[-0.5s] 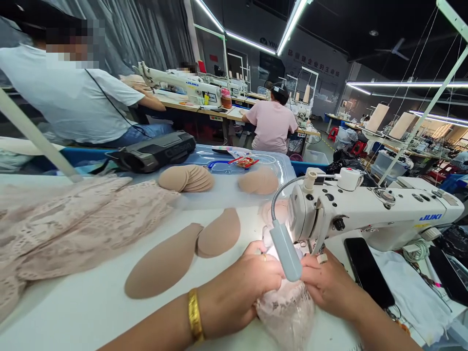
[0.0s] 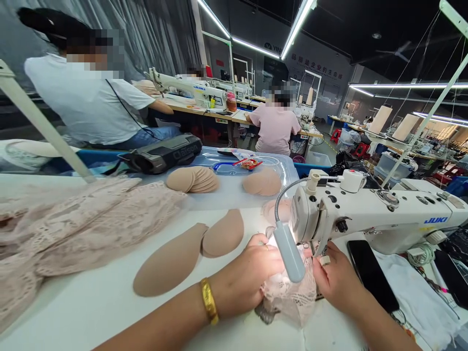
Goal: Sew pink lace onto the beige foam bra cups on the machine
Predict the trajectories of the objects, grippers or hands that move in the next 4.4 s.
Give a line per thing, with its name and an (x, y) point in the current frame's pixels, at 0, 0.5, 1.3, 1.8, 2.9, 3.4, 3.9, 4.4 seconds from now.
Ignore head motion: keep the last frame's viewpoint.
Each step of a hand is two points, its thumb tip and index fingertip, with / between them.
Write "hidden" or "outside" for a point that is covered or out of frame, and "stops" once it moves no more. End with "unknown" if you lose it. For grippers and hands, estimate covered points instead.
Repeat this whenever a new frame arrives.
pink lace-covered bra cup: (290, 291) (286, 291) (283, 285) (286, 279) (284, 271) (283, 269) (283, 265) (282, 272)
right hand: (319, 264)/(304, 262) (306, 283)/(296, 273) (319, 279)/(310, 293) (304, 274)/(302, 281) (314, 259)/(304, 256) (313, 261)/(305, 261) (313, 262)/(307, 264) (308, 290)/(304, 302)

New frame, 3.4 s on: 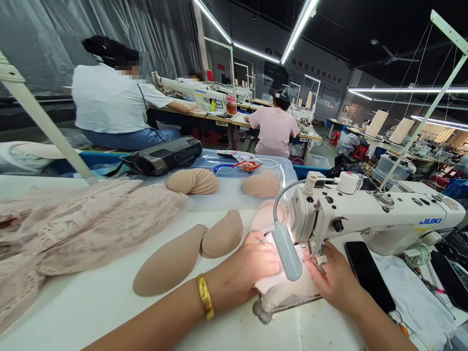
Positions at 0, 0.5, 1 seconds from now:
right hand: (311, 262)/(303, 262) (311, 263)/(305, 265) (305, 291)/(301, 302)

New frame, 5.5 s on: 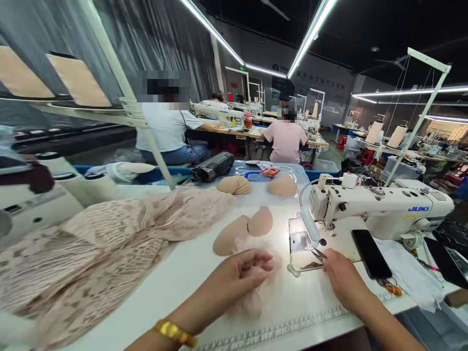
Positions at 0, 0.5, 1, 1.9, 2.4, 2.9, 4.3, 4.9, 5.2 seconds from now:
pink lace-covered bra cup: (252, 283) (270, 305) (277, 266) (282, 297) (286, 297) (287, 299) (268, 248) (264, 253) (265, 257)
metal thread snips: (318, 254) (279, 278) (342, 260) (342, 260) (342, 260) hidden hidden hidden hidden
beige teardrop foam piece: (230, 236) (230, 236) (230, 236) (230, 236) (230, 236) (250, 234) hidden hidden hidden
pale pink half-round foam piece: hidden hidden hidden hidden hidden (266, 224) (270, 214) stops
left hand: (268, 270)/(266, 257) (276, 301)/(286, 256) unknown
right hand: (326, 259)/(321, 268) (288, 280)/(292, 293) (330, 272)/(327, 260) (301, 268)/(303, 276) (302, 251)/(303, 264) (302, 254)/(303, 267) (306, 264)/(296, 269) (317, 260)/(309, 264) (317, 261)/(309, 267)

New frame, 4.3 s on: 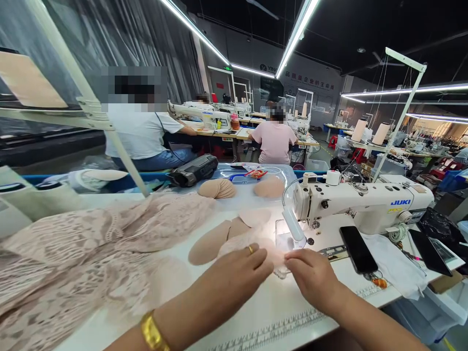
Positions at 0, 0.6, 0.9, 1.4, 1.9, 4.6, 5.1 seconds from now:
pink lace-covered bra cup: (252, 252) (250, 257) (250, 261) (252, 259) (252, 259) (281, 305) (273, 311)
left hand: (260, 274)/(260, 284) (273, 264)/(276, 277) (278, 264)/(286, 270) (282, 257)/(289, 264) (284, 259)/(288, 267) unknown
right hand: (292, 265)/(282, 271) (305, 260)/(297, 265) (305, 262)/(297, 268) (306, 261)/(296, 265) (306, 264)/(297, 270) (277, 334)/(289, 292) unknown

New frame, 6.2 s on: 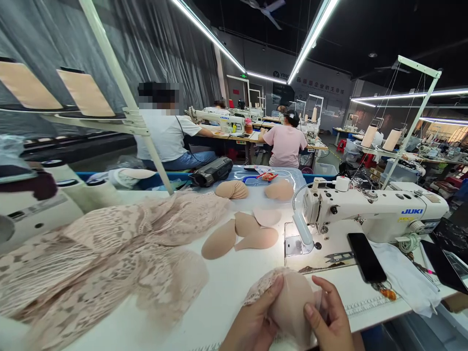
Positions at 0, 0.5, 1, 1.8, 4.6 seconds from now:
pink lace-covered bra cup: (288, 302) (289, 292) (299, 279) (296, 280) (297, 259)
left hand: (283, 278)/(279, 271) (290, 268)/(285, 265) (294, 306)/(289, 310) (288, 285)/(288, 296) (284, 273)/(306, 266)
right hand: (309, 306)/(308, 282) (306, 305)/(311, 268) (306, 269)/(304, 276) (318, 254)/(307, 260) (314, 258)/(304, 258)

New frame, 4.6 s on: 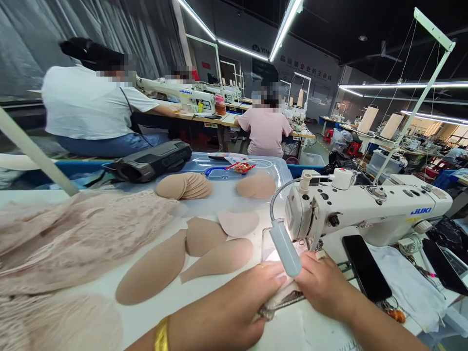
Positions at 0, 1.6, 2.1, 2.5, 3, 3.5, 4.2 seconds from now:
pink lace-covered bra cup: (282, 283) (285, 270) (285, 270) (285, 270) (279, 264) (278, 260) (280, 235)
left hand: (262, 311)/(296, 295) (276, 274)/(282, 281) (280, 276)/(294, 276) unknown
right hand: (305, 275)/(292, 278) (317, 262)/(302, 259) (316, 261)/(303, 258) (316, 262)/(302, 261) (310, 284)/(310, 294) (306, 273)/(302, 280) (309, 270)/(303, 272)

